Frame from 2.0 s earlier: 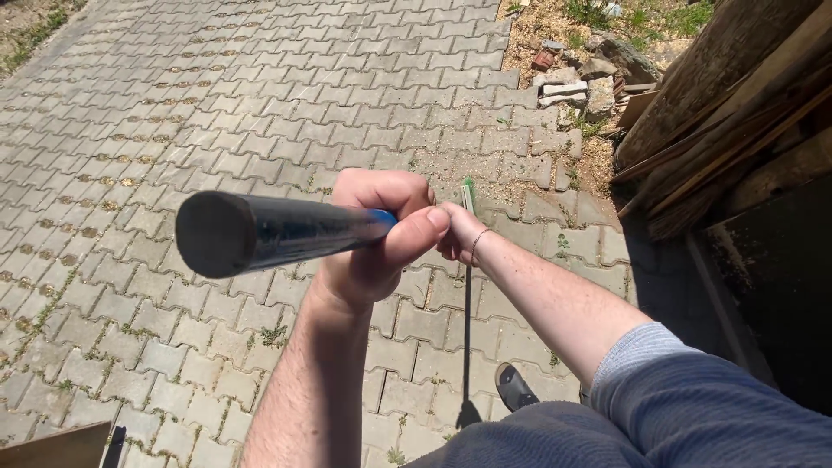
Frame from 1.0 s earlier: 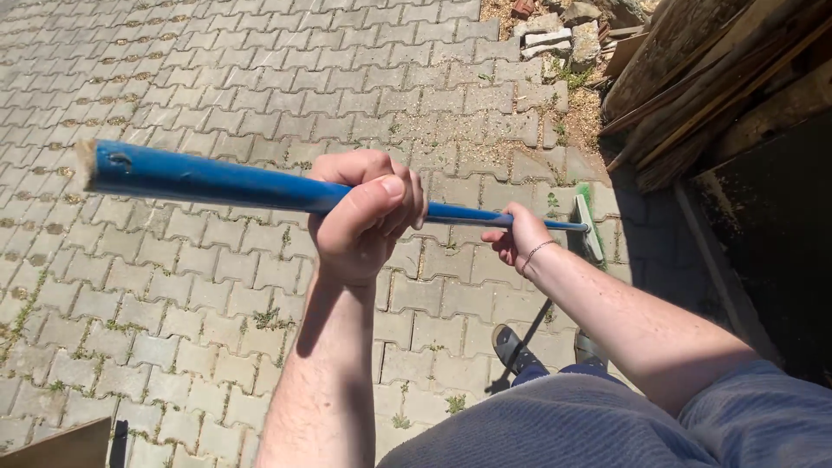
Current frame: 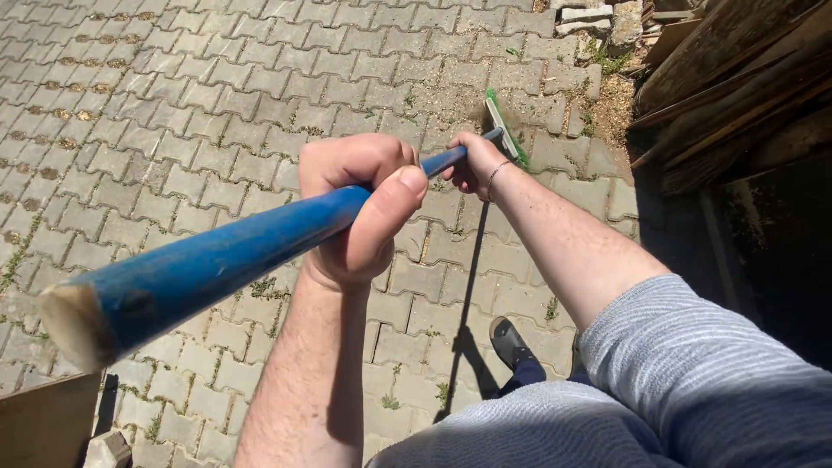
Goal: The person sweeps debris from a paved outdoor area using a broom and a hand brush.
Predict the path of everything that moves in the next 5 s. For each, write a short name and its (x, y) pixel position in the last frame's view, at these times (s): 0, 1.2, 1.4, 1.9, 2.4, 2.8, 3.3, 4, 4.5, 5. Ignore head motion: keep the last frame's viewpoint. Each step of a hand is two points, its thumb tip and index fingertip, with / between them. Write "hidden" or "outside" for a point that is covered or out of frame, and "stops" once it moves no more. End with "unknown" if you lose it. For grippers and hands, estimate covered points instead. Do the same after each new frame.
blue-handled broom with green bristles: (435, 164) (278, 221) (348, 206) (445, 437) outside (468, 407) (504, 302) (557, 160) (559, 224) (585, 130)
left hand: (416, 173)/(376, 220) outside (281, 291)/(195, 258) (457, 404)/(458, 406) outside (471, 369)/(474, 354) (493, 295)/(507, 295) (559, 184)/(570, 184) (542, 252)/(548, 246) (572, 164)/(589, 151)
right hand: (450, 144)/(448, 161) (306, 217)/(339, 209) (311, 235)/(346, 233) (378, 450)/outside outside (433, 417)/(456, 403) (521, 242)/(542, 250) (610, 58)/(614, 69) (630, 115)/(613, 147) outside/(701, 1)

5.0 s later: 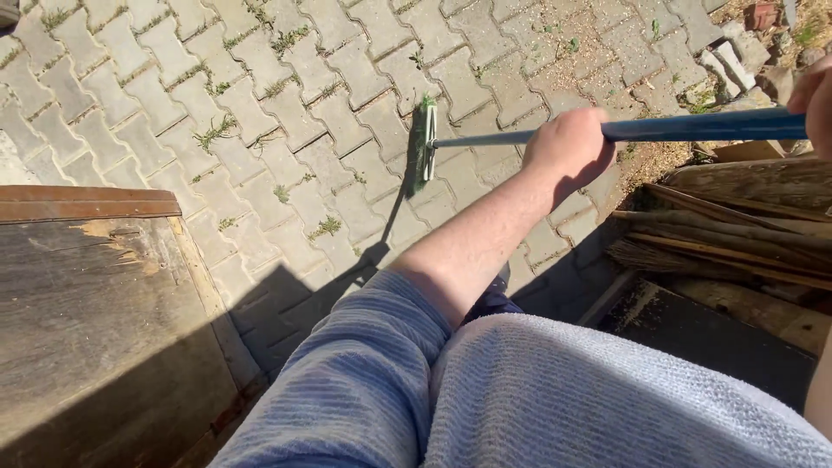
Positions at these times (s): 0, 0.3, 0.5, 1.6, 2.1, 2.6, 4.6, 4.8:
blue-handled broom with green bristles: (618, 131) (595, 140) (636, 118) (688, 118) (651, 118) (466, 122) outside (286, 3)
left hand: (580, 148)/(601, 152) (557, 148)/(562, 152) (607, 131)/(606, 137) (659, 120)/(659, 123) (616, 132)/(609, 133) (443, 146)/(448, 147) (326, 23)/(332, 30) (291, 54)/(308, 54)
right hand: outside/(807, 116) (821, 108)/(749, 118) outside/(825, 125) outside outside (620, 30)/(599, 68) outside outside

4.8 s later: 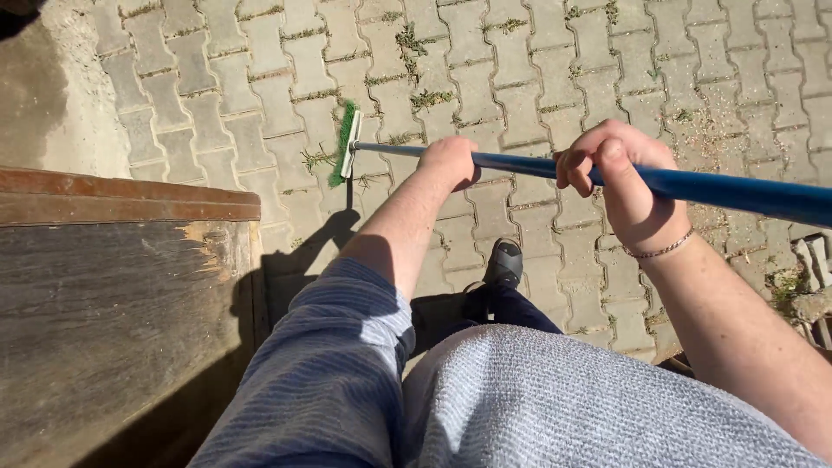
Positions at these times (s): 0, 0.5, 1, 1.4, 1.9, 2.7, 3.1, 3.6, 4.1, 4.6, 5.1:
blue-handled broom with green bristles: (514, 164) (572, 78) (526, 26) (413, 26) (479, 13) outside outside outside outside outside outside
left hand: (463, 168)/(476, 169) (540, 96)/(540, 108) (515, 68)/(520, 75) (390, 60)/(394, 70) (451, 34)/(461, 47) outside outside outside outside outside outside
right hand: (602, 142)/(577, 176) outside/(804, 51) outside outside outside outside outside outside outside outside outside

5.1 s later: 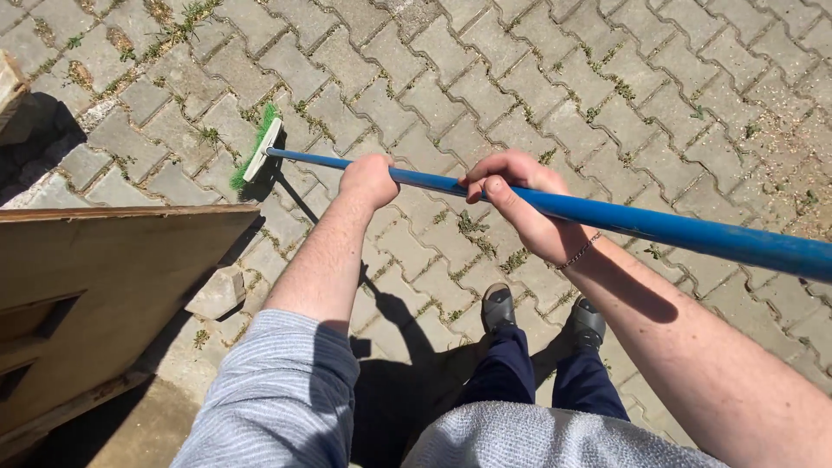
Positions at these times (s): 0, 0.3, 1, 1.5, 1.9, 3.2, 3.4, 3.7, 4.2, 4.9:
blue-handled broom with green bristles: (429, 182) (525, 149) (573, 39) (407, 103) (484, 21) (658, 70) (668, 76) (638, 114) (797, 135) (822, 143)
left hand: (390, 177)/(394, 179) (505, 125)/(495, 137) (532, 65)/(546, 65) (364, 132)/(371, 135) (456, 47)/(454, 60) (607, 105)/(611, 110) (623, 93)/(612, 107) (565, 122)/(559, 128) (698, 135)/(668, 150) (705, 133)/(680, 151)
right hand: (488, 180)/(470, 182) (601, 195)/(571, 172) outside (459, 24)/(438, 32) outside outside outside (822, 49)/(768, 44) outside outside

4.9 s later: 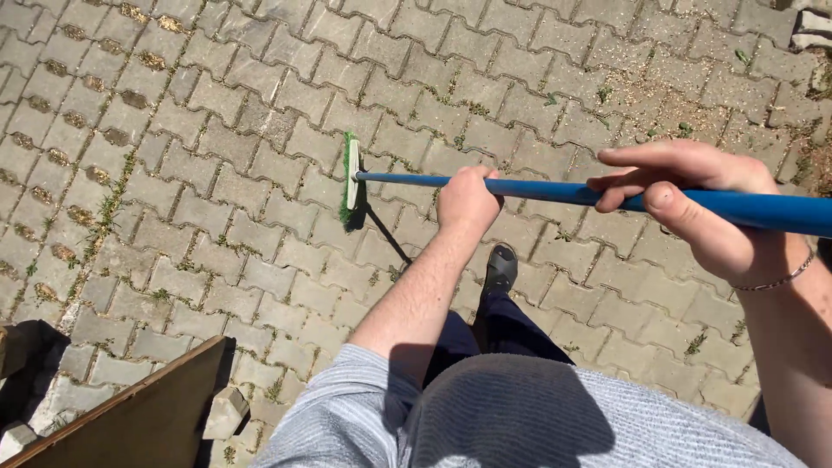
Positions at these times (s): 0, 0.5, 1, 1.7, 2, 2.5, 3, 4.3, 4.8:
blue-handled broom with green bristles: (533, 190) (558, 191) (536, 265) (590, 250) (713, 169) (691, 209) (555, 312) (583, 269) (687, 238)
left hand: (493, 175)/(489, 190) (532, 161)/(532, 177) (508, 235)/(505, 246) (544, 231)/(542, 237) (679, 146)/(664, 159) (649, 190)/(646, 208) (502, 290)/(501, 301) (560, 278)/(563, 289) (640, 214)/(640, 227)
right hand: (638, 196)/(600, 160) (649, 230)/(616, 166) (589, 295)/(566, 264) (671, 263)/(637, 248) outside outside/(797, 182) (640, 340)/(608, 322) unknown

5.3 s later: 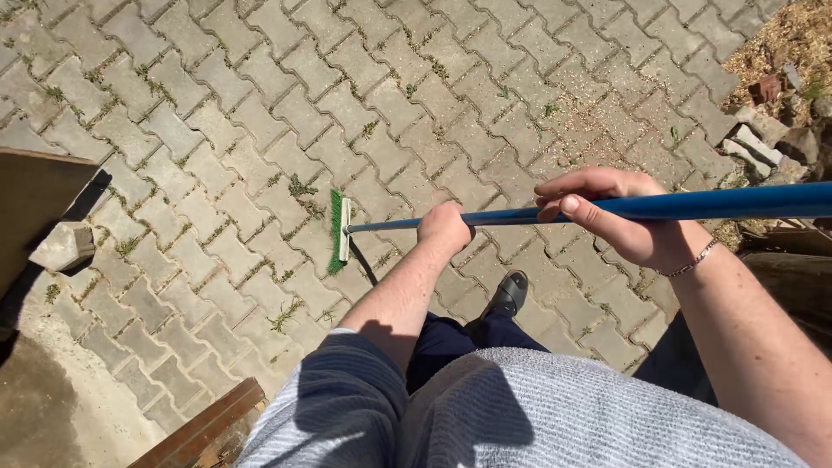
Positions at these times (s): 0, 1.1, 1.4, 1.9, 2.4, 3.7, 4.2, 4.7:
blue-handled broom with green bristles: (504, 217) (693, 193) (534, 213) (648, 152) (663, 73) (589, 36) (638, 72) (767, 87)
left hand: (467, 223)/(469, 219) (672, 180)/(658, 199) (492, 205)/(486, 218) (590, 159)/(591, 161) (614, 103)/(614, 113) (567, 51)/(549, 67) (576, 105)/(575, 104) (720, 106)/(691, 123)

